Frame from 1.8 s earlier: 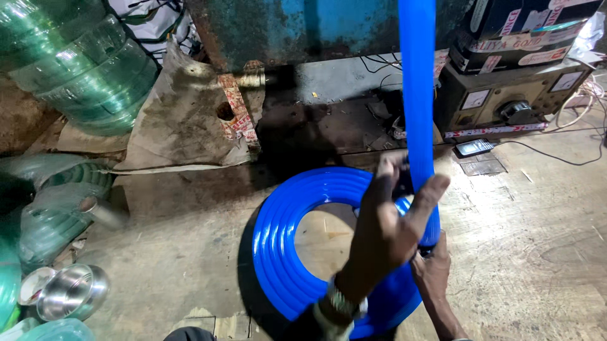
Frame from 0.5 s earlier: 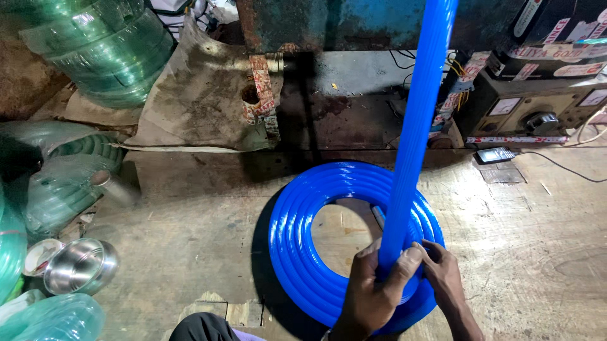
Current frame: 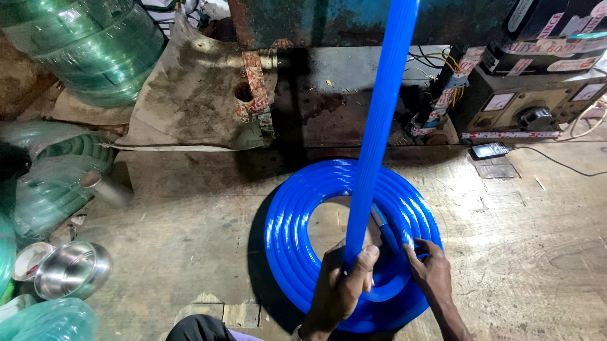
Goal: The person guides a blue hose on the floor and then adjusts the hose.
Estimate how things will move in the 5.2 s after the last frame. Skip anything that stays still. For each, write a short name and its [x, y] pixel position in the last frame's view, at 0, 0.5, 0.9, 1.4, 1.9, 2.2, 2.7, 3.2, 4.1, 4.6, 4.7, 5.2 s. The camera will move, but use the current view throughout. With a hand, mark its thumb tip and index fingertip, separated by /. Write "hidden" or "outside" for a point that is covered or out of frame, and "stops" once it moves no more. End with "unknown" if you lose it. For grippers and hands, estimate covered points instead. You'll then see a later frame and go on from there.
left hand: [375, 247]/[365, 285] [335, 240]/[339, 246] [327, 253]/[314, 248] [319, 246]/[327, 253] [307, 226]/[312, 225] [304, 226]/[309, 222] [301, 222]/[293, 230] [298, 217]/[286, 203] [303, 213]/[294, 202] [307, 214]/[302, 198] stops
right hand: [405, 245]/[412, 241] [405, 245]/[414, 236] [407, 245]/[415, 235] [404, 254]/[415, 244] [403, 254]/[415, 245] [396, 260]/[405, 245] [356, 291]/[353, 273] [355, 291]/[352, 274] [317, 267]/[322, 245] [347, 80]/[375, 43] [346, 58]/[367, 23] [361, 52]/[371, 41]

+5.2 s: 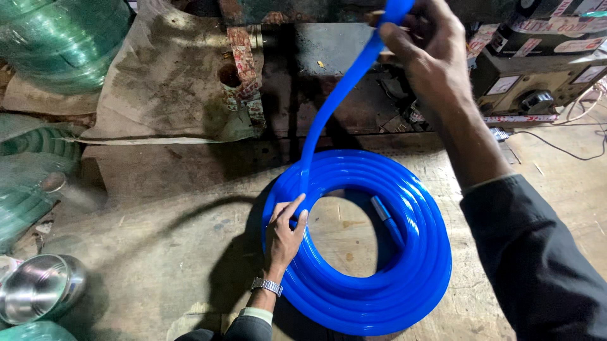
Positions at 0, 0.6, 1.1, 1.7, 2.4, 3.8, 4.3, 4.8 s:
blue hose: [351, 170] [352, 172] [350, 172] [351, 173] [352, 174] [359, 175] [358, 175] [383, 179]
left hand: [305, 212]/[303, 195] [307, 215]/[309, 199] [304, 213]/[309, 202] [305, 214]/[309, 202] [306, 215]/[308, 202] [300, 220]/[306, 204] [299, 224]/[304, 212] [409, 160]/[400, 129]
right hand: [379, 26]/[390, 12] [448, 78]/[470, 70] [446, 108]/[475, 104] [443, 136]/[470, 132] [440, 164]/[462, 163] [428, 205]/[451, 205] [427, 214]/[454, 214] [416, 232]/[437, 234]

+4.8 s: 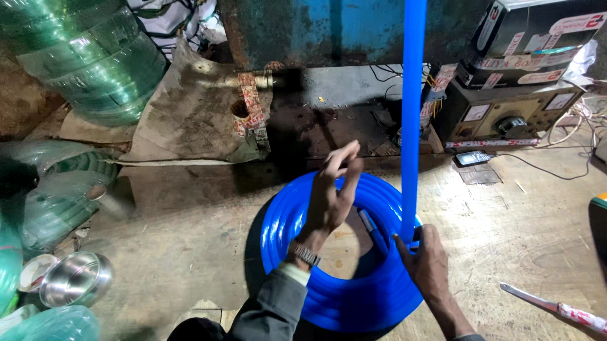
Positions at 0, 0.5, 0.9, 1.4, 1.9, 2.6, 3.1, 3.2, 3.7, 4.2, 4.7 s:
blue hose: [365, 191] [394, 204] [336, 190] [351, 192] [353, 193] [353, 192] [352, 190] [353, 191] [349, 190] stops
left hand: [358, 162]/[358, 142] [425, 159]/[410, 132] [396, 182]/[402, 163] [425, 223]/[405, 213] [379, 240]/[385, 238] [362, 265]/[383, 280] [355, 273]/[378, 275] [355, 276]/[379, 272] [345, 277]/[366, 286] [353, 279]/[364, 301] [322, 270]/[315, 268]
right hand: [395, 238]/[413, 239] [390, 252]/[408, 245] [413, 258]/[422, 239] [428, 252]/[413, 241] [413, 253]/[410, 248] [411, 251]/[417, 241] [420, 248]/[426, 234] [423, 248]/[428, 228] [420, 252]/[422, 235] [416, 256]/[420, 243] [400, 261]/[414, 246]

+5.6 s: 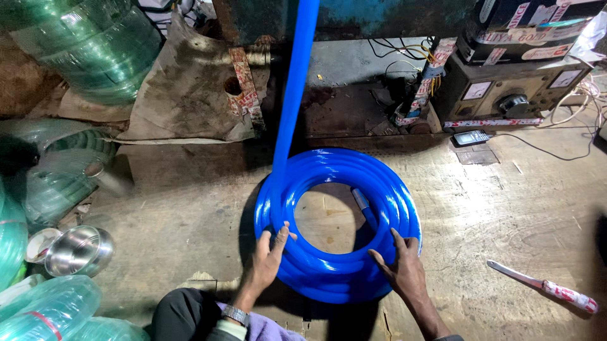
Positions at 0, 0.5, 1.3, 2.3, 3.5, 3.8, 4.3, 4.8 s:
blue hose: [334, 166] [331, 166] [325, 166] [326, 165] [324, 163] [309, 160] [317, 163] [320, 162]
left hand: [285, 228]/[294, 238] [277, 207]/[284, 220] [273, 207]/[280, 210] [280, 207]/[273, 198] [280, 206]/[275, 190] [279, 205]/[280, 192] stops
right hand: [370, 253]/[393, 228] [367, 259]/[392, 228] [337, 274]/[331, 262] [330, 278]/[316, 257] [321, 63]/[335, 23] [314, 48]/[315, 21] [382, 71]/[396, 68] [386, 94]/[404, 92]

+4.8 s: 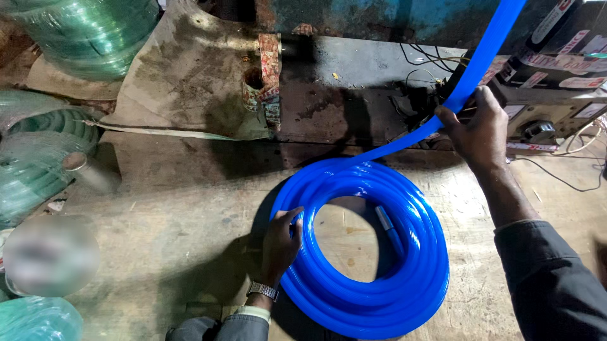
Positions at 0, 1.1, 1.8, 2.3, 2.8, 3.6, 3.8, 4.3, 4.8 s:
left hand: [301, 220]/[303, 208] [303, 221]/[303, 207] [301, 219]/[304, 207] [301, 219]/[304, 207] [287, 216]/[293, 200] [293, 225]/[294, 213] [295, 226]/[301, 214] [300, 226]/[302, 213] [300, 226]/[301, 213]
right hand: [442, 110]/[464, 110] [446, 140]/[467, 137] [444, 161]/[460, 153] [446, 173]/[468, 171] [441, 188]/[459, 179] [474, 181]/[485, 156] [480, 196]/[489, 177] [478, 208]/[491, 199] [481, 234]/[497, 230]

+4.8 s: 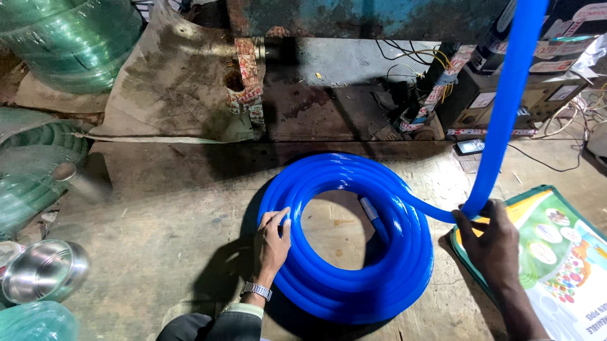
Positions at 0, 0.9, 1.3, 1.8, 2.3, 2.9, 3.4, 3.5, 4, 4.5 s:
blue hose: [342, 171] [346, 171] [348, 172] [389, 181] [367, 175] [359, 177] [358, 178] [358, 177] [355, 176] [353, 176]
left hand: [287, 220]/[288, 208] [285, 222]/[287, 211] [314, 214]/[320, 206] [418, 183]/[400, 143] [419, 222]/[397, 198] [383, 239]/[390, 225] [369, 257]/[390, 253] [367, 258]/[390, 256] [389, 265]/[377, 288] [367, 265]/[360, 302]
right hand: [455, 214]/[470, 210] [434, 246]/[449, 238] [415, 265]/[433, 247] [398, 269]/[406, 250] [407, 270]/[406, 244] [410, 266]/[411, 239] [414, 250]/[414, 242] [411, 250]/[415, 242] [406, 254]/[413, 246] [408, 256]/[415, 245]

